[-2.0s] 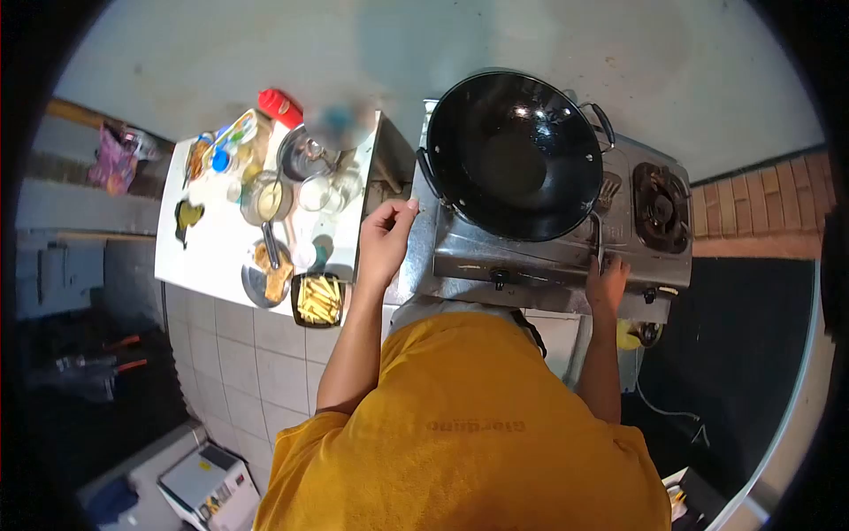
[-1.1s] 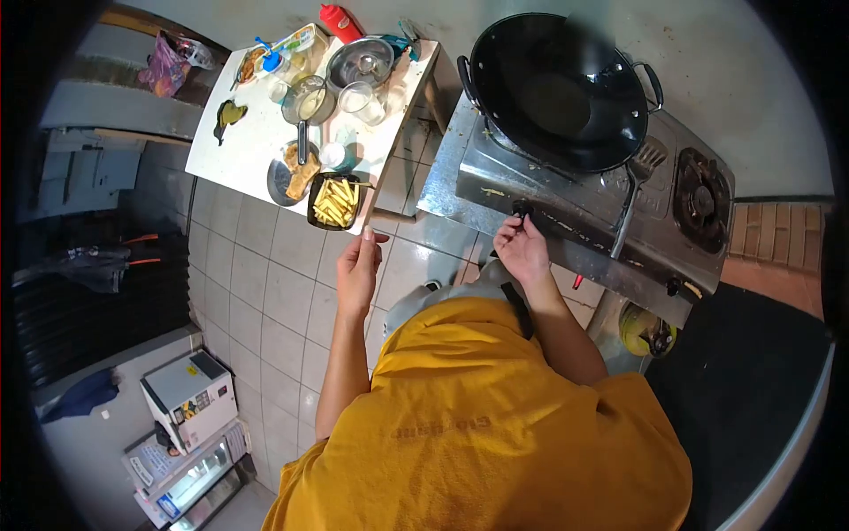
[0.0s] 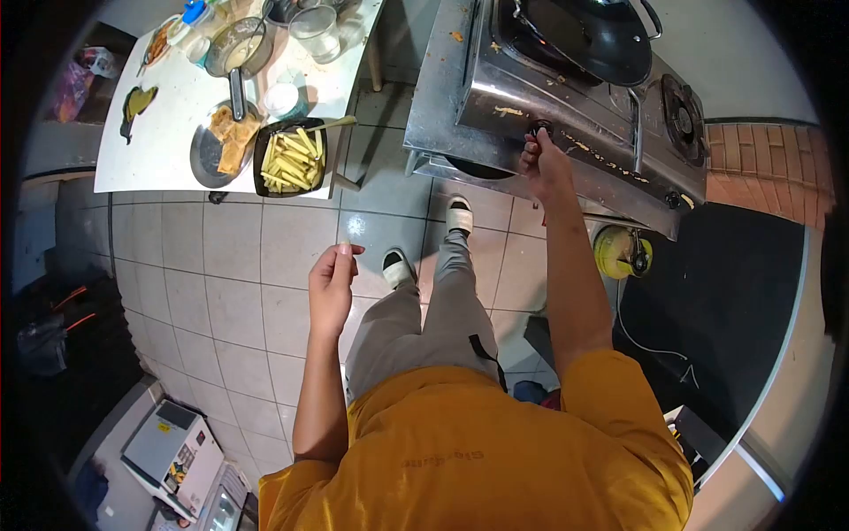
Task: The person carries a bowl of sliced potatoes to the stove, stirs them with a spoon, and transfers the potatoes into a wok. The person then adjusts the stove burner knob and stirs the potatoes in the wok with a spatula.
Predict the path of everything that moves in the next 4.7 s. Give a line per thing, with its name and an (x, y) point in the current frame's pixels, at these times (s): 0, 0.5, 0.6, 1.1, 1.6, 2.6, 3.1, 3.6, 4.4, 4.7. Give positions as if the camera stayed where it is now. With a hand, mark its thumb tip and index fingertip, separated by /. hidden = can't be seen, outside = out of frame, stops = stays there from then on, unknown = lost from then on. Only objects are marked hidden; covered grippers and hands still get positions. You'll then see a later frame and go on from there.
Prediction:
black square bowl of sliced potatoes: (291, 158) (291, 158) (291, 158) (291, 158) (291, 158) (291, 158) (291, 158) (291, 157) (278, 185) (267, 217)
metal spoon: (322, 126) (322, 126) (322, 126) (322, 126) (322, 126) (322, 126) (322, 126) (322, 135) (321, 152) (335, 195)
left hand: (346, 245)/(363, 255) (322, 253)/(341, 260) (323, 255)/(342, 262) (316, 258)/(334, 265) (306, 273)/(325, 276) (292, 270)/(312, 274) (243, 262)/(268, 268) (247, 169)/(255, 172) (230, 175)/(255, 177) (224, 193)/(260, 198)
right hand: (540, 130)/(529, 138) (549, 133)/(532, 135) (550, 134)/(534, 134) (548, 132)/(536, 132) (548, 133)/(539, 130) (548, 139)/(532, 138) (447, 146)/(442, 150) (332, 160)/(340, 138) (308, 187)/(305, 164) (299, 240)/(306, 200)

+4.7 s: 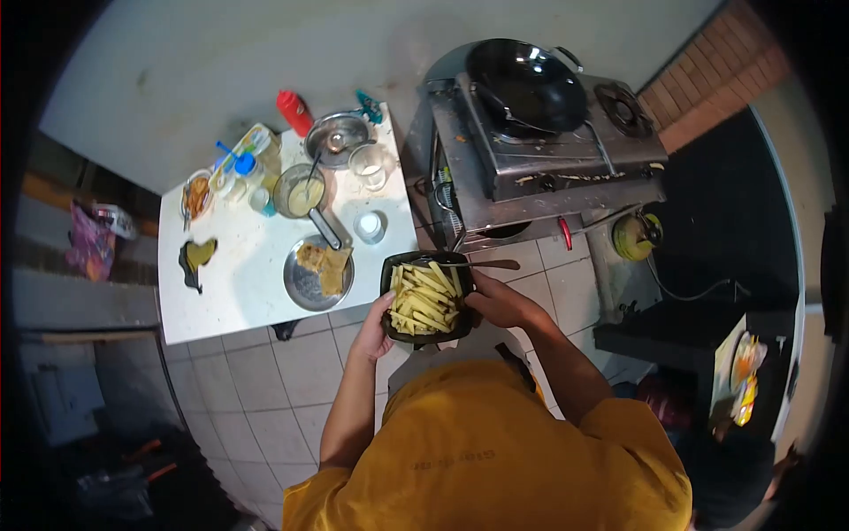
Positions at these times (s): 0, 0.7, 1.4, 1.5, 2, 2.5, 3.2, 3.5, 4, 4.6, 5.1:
black square bowl of sliced potatoes: (426, 297) (474, 270) (573, 193) (576, 193) (594, 189) (613, 188) (612, 227) (640, 238) (678, 253) (663, 225) (608, 212)
metal spoon: (475, 264) (526, 236) (639, 176) (639, 167) (659, 161) (674, 166) (680, 221) (700, 242) (716, 262) (712, 216) (667, 178)
left hand: (386, 291)/(408, 290) (430, 264)/(456, 259) (552, 199)/(551, 193) (555, 199)/(553, 194) (577, 193)/(575, 187) (597, 177)/(591, 184) (592, 204)/(598, 214) unknown
right hand: (467, 295)/(453, 275) (573, 239)/(557, 239) (664, 184)/(661, 175) (659, 177)/(658, 167) (681, 174)/(680, 164) (695, 179)/(693, 175) (697, 245)/(694, 243) (717, 265)/(706, 263) (736, 269)/(723, 271) (723, 220)/(718, 222) (677, 175)/(674, 178)

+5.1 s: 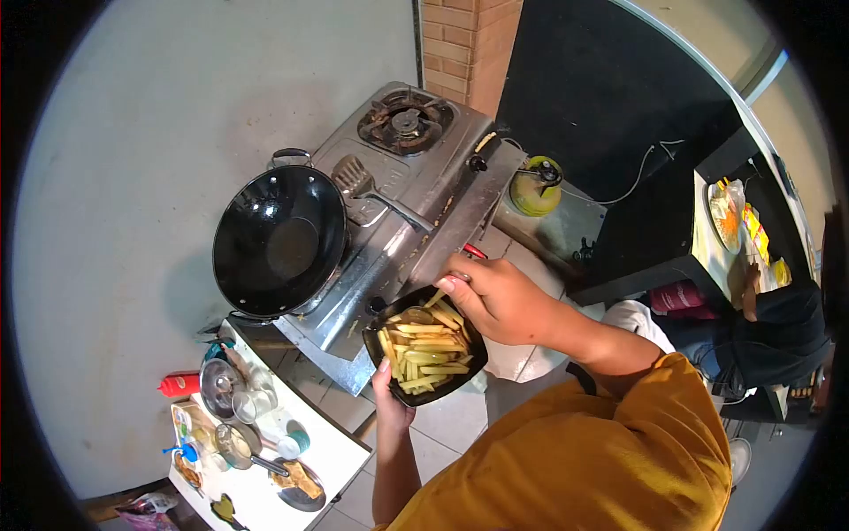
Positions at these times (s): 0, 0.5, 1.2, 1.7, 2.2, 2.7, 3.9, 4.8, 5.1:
black square bowl of sliced potatoes: (424, 346) (449, 319) (461, 308) (402, 296) (373, 367) (393, 367) (421, 314) (369, 371) (388, 359)
metal spoon: (436, 297) (472, 272) (502, 249) (418, 216) (404, 347) (434, 345) (481, 312) (391, 388) (433, 334)
left hand: (381, 360)/(402, 339) (408, 329)/(432, 314) (411, 325)/(437, 305) (345, 318)/(377, 297) (315, 383)/(351, 356) (334, 383)/(371, 354) (369, 340)/(400, 312) (314, 389)/(342, 361) (324, 377)/(360, 343)
right hand: (446, 285)/(451, 280) (495, 259)/(490, 264) (544, 234)/(531, 230) (462, 184)/(440, 185) (468, 349)/(450, 338) (465, 354)/(462, 348) (568, 308)/(545, 303) (460, 392)/(454, 376) (484, 339)/(481, 339)

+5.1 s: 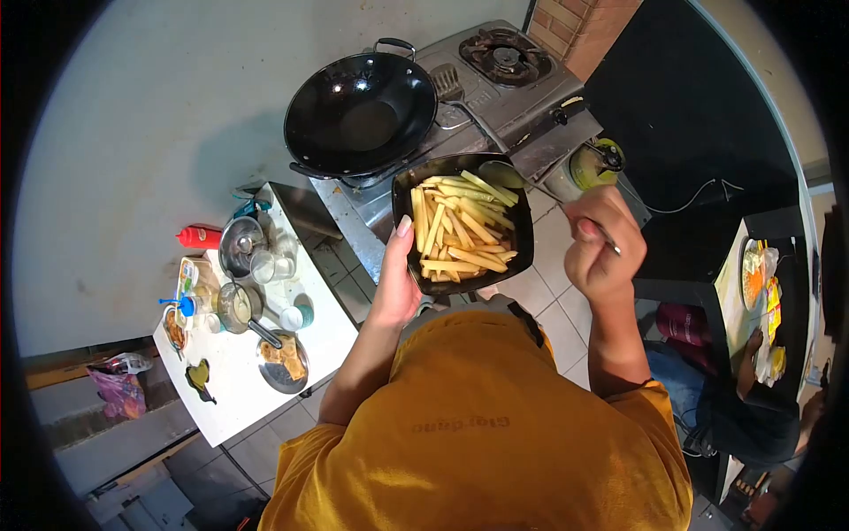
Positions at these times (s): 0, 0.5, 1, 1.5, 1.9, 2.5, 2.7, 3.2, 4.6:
black square bowl of sliced potatoes: (462, 224) (503, 209) (565, 197) (624, 187) (625, 188) (522, 200) (483, 209) (443, 202) (596, 189)
metal spoon: (540, 190) (596, 188) (649, 205) (713, 188) (695, 178) (599, 145) (548, 160) (519, 202) (669, 195)
left hand: (399, 220)/(437, 206) (445, 202)/(475, 190) (521, 181)/(541, 176) (595, 164)/(606, 169) (596, 169)/(604, 170) (479, 213)/(484, 197) (437, 234)/(448, 213) (391, 226)/(414, 205) (555, 173)/(574, 171)
right hand: (578, 207)/(576, 206) (663, 190)/(641, 189) (696, 220)/(683, 214) (740, 221)/(729, 211) (721, 202)/(712, 195) (653, 153)/(635, 149) (603, 152)/(588, 151) (585, 210)/(579, 199) (703, 223)/(688, 220)

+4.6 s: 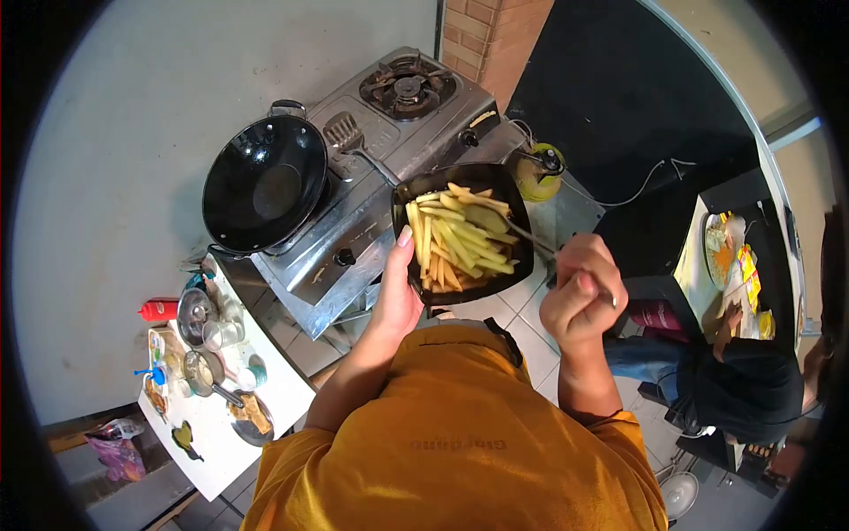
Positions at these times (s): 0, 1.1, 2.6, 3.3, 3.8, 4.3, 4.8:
black square bowl of sliced potatoes: (462, 235) (367, 276) (324, 300) (322, 306) (310, 300) (309, 293) (300, 294)
metal spoon: (527, 236) (387, 267) (302, 306) (332, 247) (332, 229) (309, 262) (281, 304)
left hand: (401, 234)/(437, 219) (319, 313)/(343, 278) (274, 326)/(305, 292) (272, 331)/(302, 303) (262, 329)/(292, 297) (259, 322)/(291, 289) (253, 326)/(283, 293)
right hand: (578, 265)/(564, 259) (429, 240)/(422, 240) (326, 296)/(322, 290) (330, 186)/(341, 207) (345, 166)/(347, 191) (356, 219)/(349, 226) (319, 294)/(318, 280)

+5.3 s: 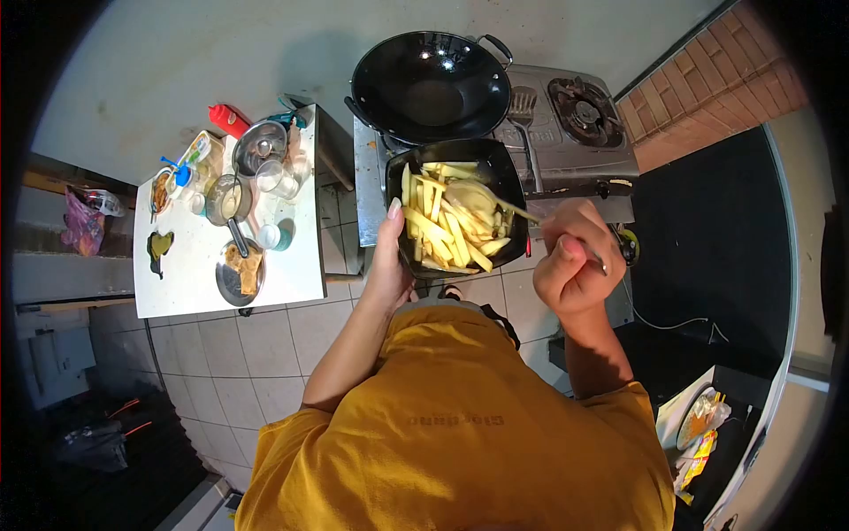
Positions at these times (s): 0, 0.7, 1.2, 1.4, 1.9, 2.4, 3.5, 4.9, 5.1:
black square bowl of sliced potatoes: (456, 210) (457, 214) (458, 216) (450, 213) (446, 217) (442, 213) (427, 216) (412, 237) (416, 236)
metal spoon: (513, 208) (540, 189) (523, 203) (502, 222) (523, 175) (506, 203) (484, 215) (487, 184) (471, 222)
left hand: (392, 206)/(427, 198) (398, 207)/(431, 196) (398, 212)/(430, 203) (388, 211)/(421, 198) (379, 215)/(414, 199) (378, 215)/(411, 198) (363, 223)/(395, 205) (345, 246)/(378, 224) (349, 243)/(380, 222)
right hand: (559, 235)/(556, 224) (610, 191)/(588, 188) (575, 211)/(566, 208) (556, 225)/(551, 225) (567, 178)/(557, 172) (567, 207)/(556, 204) (534, 217)/(530, 214) (547, 175)/(533, 182) (533, 225)/(519, 218)

